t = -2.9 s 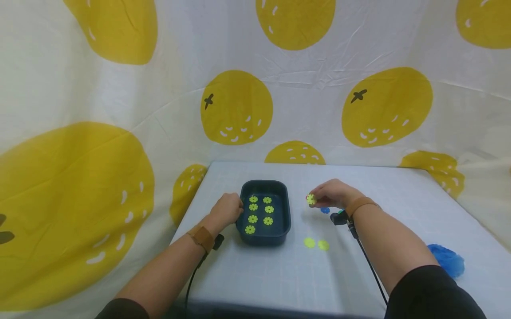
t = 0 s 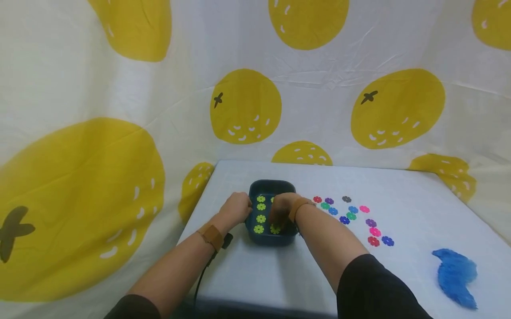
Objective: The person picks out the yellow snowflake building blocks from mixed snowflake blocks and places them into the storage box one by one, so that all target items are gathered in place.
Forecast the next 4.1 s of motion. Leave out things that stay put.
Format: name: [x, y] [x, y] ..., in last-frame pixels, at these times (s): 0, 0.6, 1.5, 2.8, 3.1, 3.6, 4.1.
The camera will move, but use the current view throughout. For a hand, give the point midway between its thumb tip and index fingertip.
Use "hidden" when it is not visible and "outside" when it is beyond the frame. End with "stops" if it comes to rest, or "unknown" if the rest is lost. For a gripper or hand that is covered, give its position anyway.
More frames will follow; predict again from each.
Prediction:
yellow snowflake block: [332, 246] [332, 246] [332, 246] [332, 222] [326, 209] [330, 198] [330, 197]
right hand: [271, 222] [273, 221] [317, 224] [330, 222] [325, 208] [330, 197] [331, 195]

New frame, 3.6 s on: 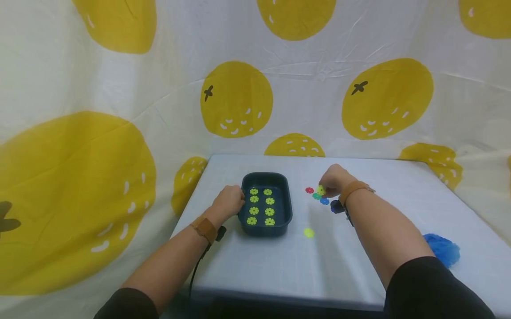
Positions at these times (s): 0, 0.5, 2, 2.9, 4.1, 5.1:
yellow snowflake block: [321, 190] [321, 188] [267, 197] [263, 206] stops
right hand: [321, 188] [321, 186] [267, 196] [265, 200] [305, 195] [301, 234]

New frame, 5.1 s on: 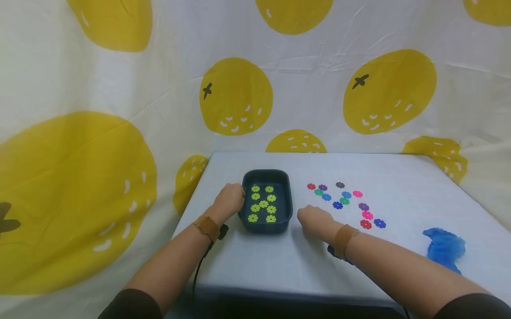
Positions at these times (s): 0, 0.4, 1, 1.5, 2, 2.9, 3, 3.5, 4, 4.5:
yellow snowflake block: hidden hidden [314, 217] [311, 193] [310, 184] [278, 181] [275, 181] [264, 186] [266, 193] [266, 195]
right hand: [301, 231] [301, 232] [306, 215] [305, 192] [305, 180] [276, 178] [273, 178] [264, 184] stops

